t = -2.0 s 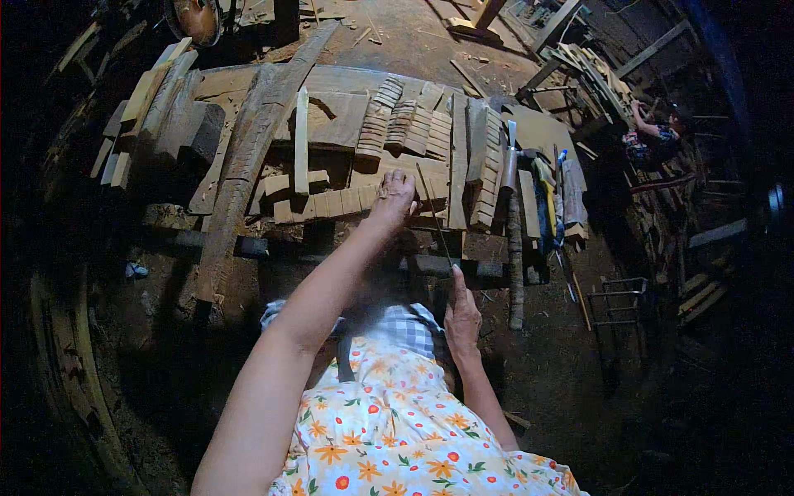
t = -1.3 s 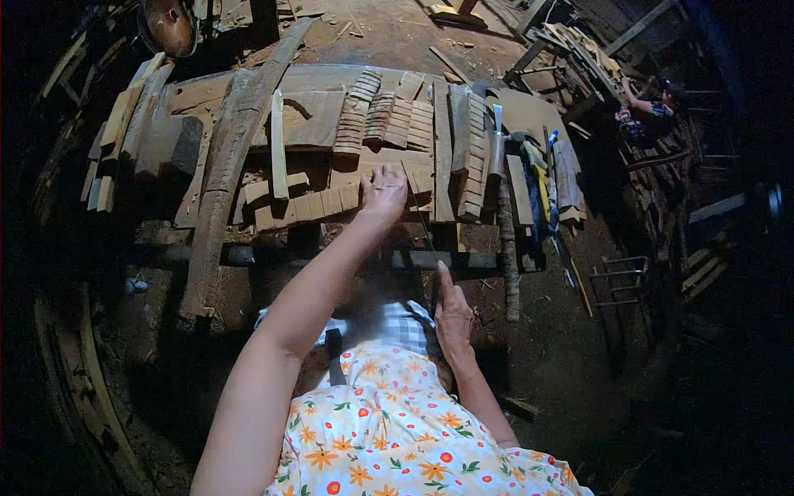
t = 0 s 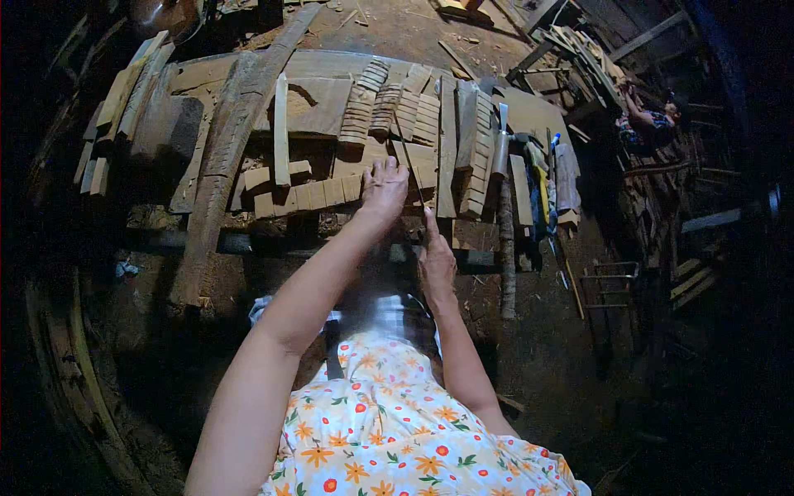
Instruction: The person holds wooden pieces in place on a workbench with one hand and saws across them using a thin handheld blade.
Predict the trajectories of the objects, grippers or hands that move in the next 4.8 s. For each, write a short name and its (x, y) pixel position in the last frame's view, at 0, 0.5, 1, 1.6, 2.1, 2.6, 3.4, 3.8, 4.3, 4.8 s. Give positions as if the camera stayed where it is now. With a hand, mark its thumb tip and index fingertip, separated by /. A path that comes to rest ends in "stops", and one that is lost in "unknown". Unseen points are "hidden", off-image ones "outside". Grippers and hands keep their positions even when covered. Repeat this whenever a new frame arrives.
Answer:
thin hand saw: (414, 174) (416, 194) (444, 227) (420, 227) (413, 228) (411, 222) (414, 212) (413, 202) (415, 201) (413, 194)
left hand: (397, 188)/(398, 173) (395, 184)/(396, 174) (397, 195)/(392, 177) (391, 194)/(388, 175) (388, 192)/(385, 174) (385, 194)/(384, 175) (354, 202)/(346, 169) (347, 202)/(340, 173) stops
right hand: (427, 252)/(431, 212) (429, 271)/(432, 230) (447, 296)/(457, 262) (432, 305)/(438, 266) (425, 307)/(431, 268) (425, 298)/(427, 260) (427, 284)/(430, 247) (425, 275)/(431, 236) (428, 261)/(434, 227) (421, 261)/(431, 228)

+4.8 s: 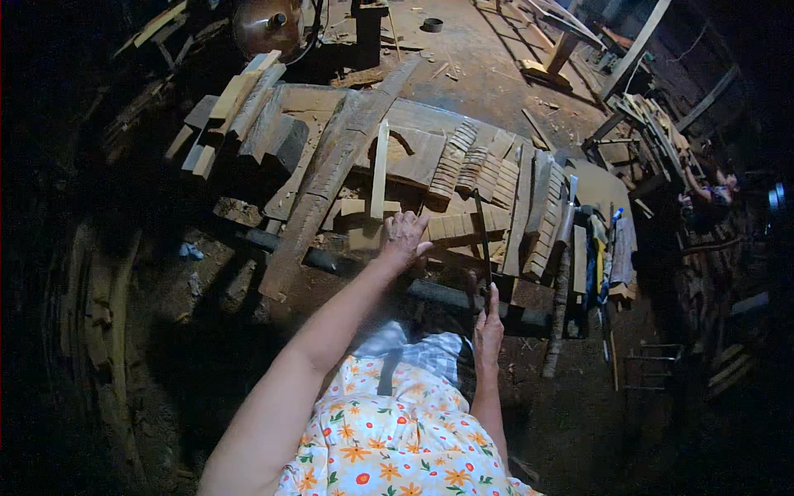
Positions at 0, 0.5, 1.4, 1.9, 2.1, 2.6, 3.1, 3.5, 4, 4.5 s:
thin hand saw: (486, 252) (482, 260) (486, 259) (501, 268) (482, 265) (476, 268) (475, 268) (475, 284) (471, 286) (466, 282)
left hand: (428, 245)/(425, 219) (423, 247)/(423, 218) (442, 224)/(441, 202) (472, 220)/(465, 215) (470, 219)/(465, 215) (470, 222)/(465, 212) (467, 222)/(462, 214) (470, 222)/(464, 213) (461, 221)/(459, 210) (460, 220)/(458, 210)
right hand: (482, 313)/(497, 285) (476, 315)/(494, 289) (476, 318)/(494, 291) (487, 323)/(509, 296) (472, 329)/(488, 299) (463, 336)/(481, 302) (463, 338)/(480, 304) (464, 351)/(481, 318) (460, 354)/(476, 324) (453, 354)/(468, 320)

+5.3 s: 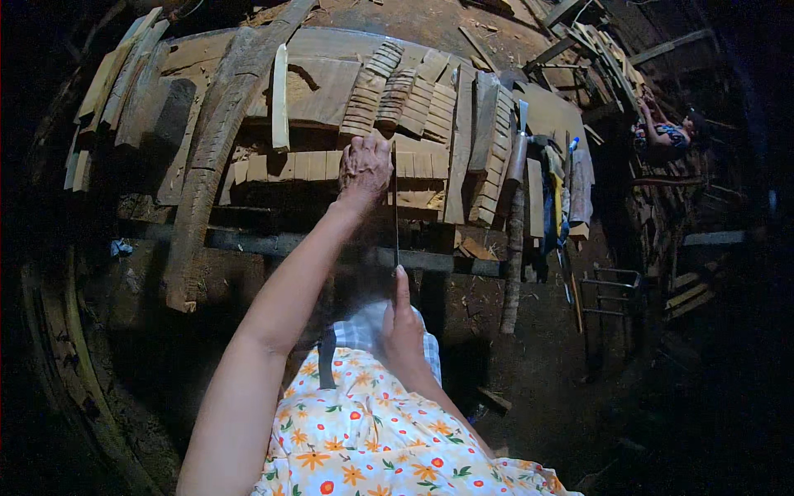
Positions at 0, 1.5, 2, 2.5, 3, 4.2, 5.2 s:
thin hand saw: (396, 226) (421, 254) (391, 224) (388, 211) (387, 196) (410, 224) (396, 226)
left hand: (384, 160)/(383, 147) (366, 131)/(369, 122) (369, 153)/(360, 144) (371, 155)/(360, 149) (372, 155)/(362, 150) (360, 189)/(354, 155) (378, 160)/(371, 153)
right hand: (389, 312)/(404, 269) (409, 340)/(430, 303) (391, 312)/(403, 271) (387, 301)/(400, 256) (389, 284)/(399, 241) (410, 307)/(426, 270) (398, 314)/(407, 271)

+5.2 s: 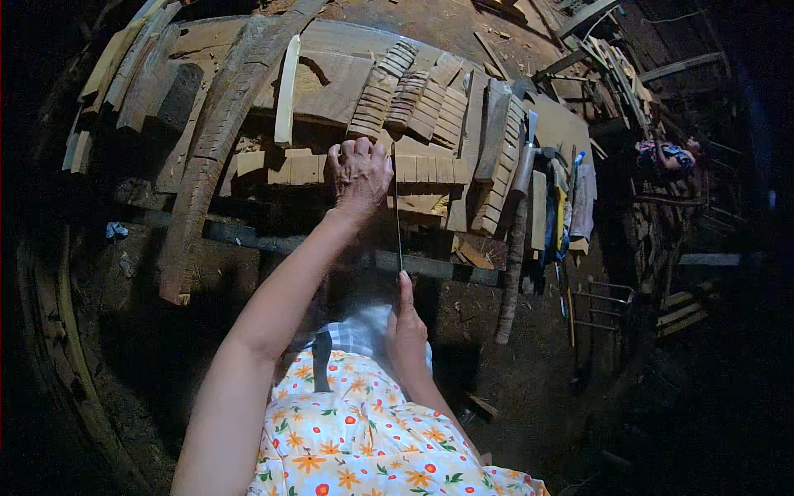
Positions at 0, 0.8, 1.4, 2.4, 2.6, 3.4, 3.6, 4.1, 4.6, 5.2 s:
thin hand saw: (398, 228) (400, 213) (408, 262) (392, 234) (391, 236) (389, 231) (389, 229) (388, 229) (388, 226) (386, 196)
right hand: (395, 317)/(407, 275) (395, 301)/(411, 257) (403, 347)/(416, 311) (393, 324)/(403, 283) (390, 326)/(399, 283) (389, 319)/(400, 276) (387, 319)/(398, 276) (387, 318)/(397, 274) (387, 314)/(398, 272) (383, 293)/(396, 246)

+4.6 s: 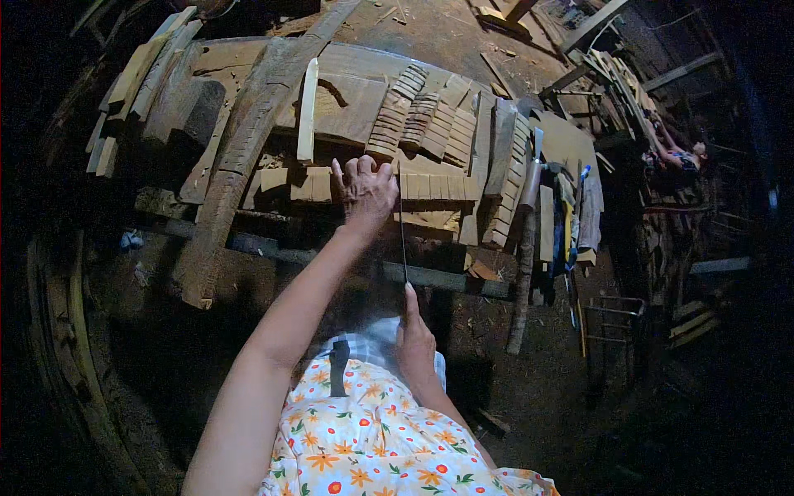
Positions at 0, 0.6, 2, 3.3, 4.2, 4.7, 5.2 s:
thin hand saw: (403, 242) (402, 213) (406, 245) (407, 240) (411, 235) (399, 244) (390, 245)
left hand: (391, 180)/(385, 172) (392, 181)/(386, 174) (390, 183)/(382, 171) (280, 306)/(276, 312) (334, 286)/(328, 288) (347, 205)/(346, 190) (381, 177)/(377, 171)
right hand: (402, 326)/(413, 285) (398, 305)/(411, 260) (403, 327)/(416, 288) (399, 317)/(419, 283) (409, 312)/(427, 278) (395, 324)/(409, 282) (384, 330)/(399, 287)

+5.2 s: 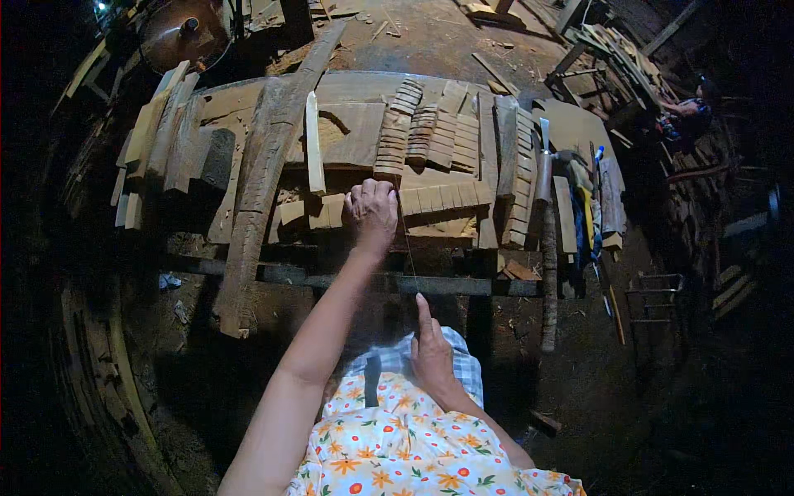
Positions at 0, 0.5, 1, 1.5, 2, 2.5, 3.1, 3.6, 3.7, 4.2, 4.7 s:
thin hand saw: (411, 258) (410, 256) (412, 263) (410, 260) (409, 260) (409, 247) (411, 257) (414, 247) (415, 241) (455, 223) (437, 246)
left hand: (393, 194)/(389, 188) (393, 193)/(388, 189) (395, 193)/(391, 190) (395, 192)/(390, 188) (395, 192)/(391, 186) (396, 193)/(389, 190) (393, 193)/(387, 190) (387, 228)/(378, 197) (388, 229)/(378, 198) (406, 219)/(394, 191) (402, 219)/(397, 194)
right hand: (416, 341)/(424, 297) (413, 337)/(423, 295) (416, 344)/(425, 299) (418, 341)/(424, 300) (416, 345)/(419, 301) (418, 336)/(423, 292) (420, 339)/(423, 294) (426, 331)/(430, 284) (430, 328)/(433, 283) (461, 315)/(467, 273) (458, 328)/(458, 284)

